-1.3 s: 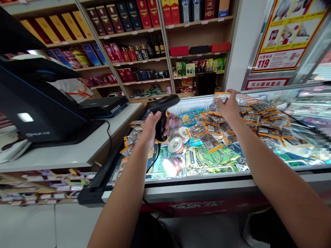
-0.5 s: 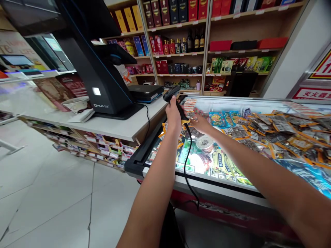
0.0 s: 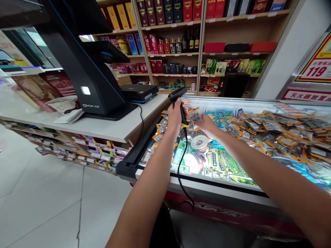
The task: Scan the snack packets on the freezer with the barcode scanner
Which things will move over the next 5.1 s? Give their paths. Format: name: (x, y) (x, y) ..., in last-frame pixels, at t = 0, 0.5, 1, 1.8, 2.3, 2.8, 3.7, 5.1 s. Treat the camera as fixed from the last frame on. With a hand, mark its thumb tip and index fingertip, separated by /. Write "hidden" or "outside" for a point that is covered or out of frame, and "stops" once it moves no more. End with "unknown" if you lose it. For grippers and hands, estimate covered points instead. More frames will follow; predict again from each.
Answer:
black and yellow barcode scanner: (180, 103) (216, 115) (219, 115) (191, 106) (168, 105) (177, 105) (218, 113) (201, 107)
orange-edged snack packet: (194, 116) (237, 110) (239, 110) hidden hidden hidden hidden hidden
orange-edged snack packet: hidden hidden hidden hidden (185, 116) (200, 113) (238, 106) (286, 113)
left hand: (180, 96)/(183, 105) (220, 114)/(217, 124) (221, 113)/(219, 121) (188, 98)/(193, 107) (165, 99)/(171, 105) (176, 99)/(180, 106) (220, 112)/(220, 120) (199, 97)/(204, 108)
right hand: (192, 122)/(195, 117) (230, 117)/(235, 113) (235, 114)/(240, 111) (258, 110)/(284, 99) (187, 116)/(191, 117) unknown

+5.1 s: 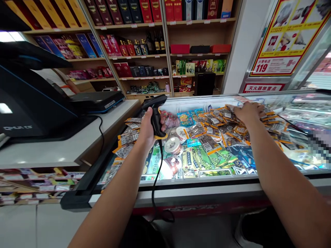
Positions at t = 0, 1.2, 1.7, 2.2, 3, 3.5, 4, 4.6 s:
black and yellow barcode scanner: (155, 114) (112, 116) (157, 115) (182, 126) (139, 110) (103, 123) (103, 126) (153, 116)
orange-edged snack packet: hidden (149, 122) (197, 111) (206, 106) hidden hidden hidden hidden
left hand: (150, 104)/(160, 114) (105, 110)/(120, 115) (157, 112)/(162, 119) (182, 127)/(185, 134) (131, 105)/(144, 111) (96, 120)/(108, 123) (96, 123)/(108, 125) (153, 110)/(158, 120)
right hand: (234, 104)/(244, 104) (152, 126)/(154, 121) (191, 110)/(195, 112) (205, 104)/(210, 110) (236, 108)/(248, 106) (149, 127)/(151, 120) (135, 130)/(140, 128) (184, 117)/(188, 111)

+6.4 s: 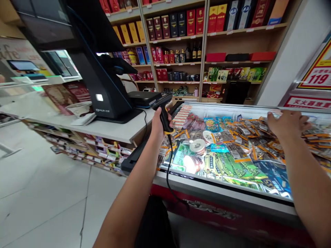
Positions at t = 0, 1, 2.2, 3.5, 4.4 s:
black and yellow barcode scanner: (164, 112) (127, 125) (135, 123) (208, 121) (213, 126)
orange-edged snack packet: hidden hidden (188, 127) (229, 119) (245, 115)
left hand: (160, 107)/(169, 111) (120, 121)/(132, 123) (128, 118)/(139, 121) (207, 124)/(204, 130) (210, 135)/(207, 135)

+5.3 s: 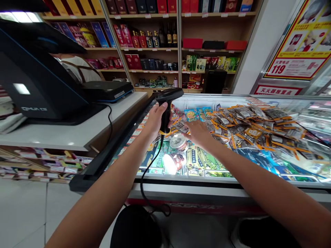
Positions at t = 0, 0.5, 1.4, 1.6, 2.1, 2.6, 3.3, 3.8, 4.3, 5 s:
black and yellow barcode scanner: (167, 105) (178, 114) (178, 115) (184, 123) (183, 119) (150, 101) (156, 103) (184, 119) (174, 108) (151, 102)
orange-edged snack packet: (183, 127) (208, 113) (203, 115) (205, 115) (206, 114) hidden hidden hidden hidden hidden
orange-edged snack packet: hidden hidden hidden hidden hidden (172, 128) (174, 137) (210, 110) (221, 107) hidden
left hand: (168, 103)/(171, 111) (178, 122)/(173, 127) (176, 123)/(171, 126) (181, 132)/(177, 133) (180, 128)/(174, 130) (148, 93)/(156, 102) (158, 98)/(161, 105) (182, 128)/(176, 133) (175, 115)/(172, 120) (151, 95)/(157, 104)
right hand: (182, 133)/(185, 127) (205, 114)/(203, 111) (211, 122)/(200, 108) (215, 121)/(202, 107) (215, 119)/(205, 105) (180, 134)/(175, 124) (173, 143)/(180, 125) (210, 106)/(215, 104) (224, 102)/(233, 95) (163, 135)/(170, 122)

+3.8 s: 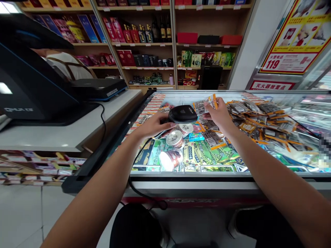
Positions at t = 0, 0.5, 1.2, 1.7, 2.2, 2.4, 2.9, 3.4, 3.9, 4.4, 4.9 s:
black and yellow barcode scanner: (178, 116) (168, 104) (144, 99) (167, 114) (176, 119) (163, 104) (129, 100) (156, 104) (171, 116) (145, 97) (116, 101)
orange-edged snack packet: (205, 106) (215, 104) hidden hidden hidden hidden hidden hidden hidden hidden hidden
orange-edged snack packet: hidden hidden (163, 125) (194, 117) (197, 112) (203, 108) hidden hidden hidden hidden hidden
orange-edged snack packet: hidden hidden hidden hidden hidden hidden (159, 116) (172, 113) (189, 115) (196, 116) hidden
left hand: (176, 125)/(171, 130) (169, 112)/(166, 117) (144, 92)/(150, 101) (166, 122)/(161, 127) (172, 130)/(167, 131) (165, 112)/(162, 116) (129, 93)/(135, 102) (158, 111)/(155, 115) (167, 127)/(165, 129) (149, 100)/(150, 105) (117, 96)/(122, 103)
right hand: (204, 102)/(209, 100) (219, 97)/(227, 91) (158, 133)/(165, 120) (197, 121)/(188, 110) (203, 116)/(197, 104) (203, 114)/(208, 102) (159, 120)/(167, 111) (178, 122)/(173, 105) (193, 126)/(185, 106) (194, 121)/(193, 105) (139, 131)/(142, 120)

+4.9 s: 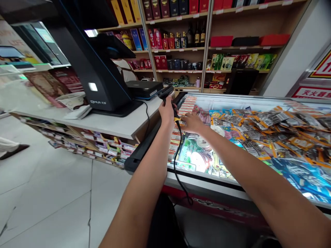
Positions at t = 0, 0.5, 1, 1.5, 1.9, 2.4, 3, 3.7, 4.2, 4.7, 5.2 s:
black and yellow barcode scanner: (168, 99) (189, 98) (191, 98) (221, 115) (221, 121) (215, 104) (217, 103) (302, 89) (304, 97) (267, 123) (266, 124)
orange-edged snack packet: (182, 123) (193, 126) (187, 128) (242, 115) (241, 115) (249, 108) hidden hidden hidden hidden hidden
orange-edged snack packet: hidden hidden hidden hidden hidden hidden hidden (234, 109) (237, 109) (211, 105) (215, 107)
left hand: (171, 94)/(172, 101) (193, 99)/(191, 104) (194, 101)/(192, 106) (217, 127)/(211, 126) (216, 130)/(211, 130) (216, 110)/(212, 115) (219, 106)/(223, 107) (238, 113)/(231, 116) (242, 109)/(231, 103) (212, 102)/(208, 101) (216, 105)/(212, 102)
right hand: (179, 127)/(181, 117) (192, 130)/(194, 123) (187, 133)/(190, 123) (247, 123)/(241, 109) (251, 121)/(243, 108) (253, 116)/(257, 104) (222, 126)/(220, 119) (303, 92)/(290, 96) (302, 101)/(292, 101) (260, 129)/(257, 132) (257, 129)/(255, 134)

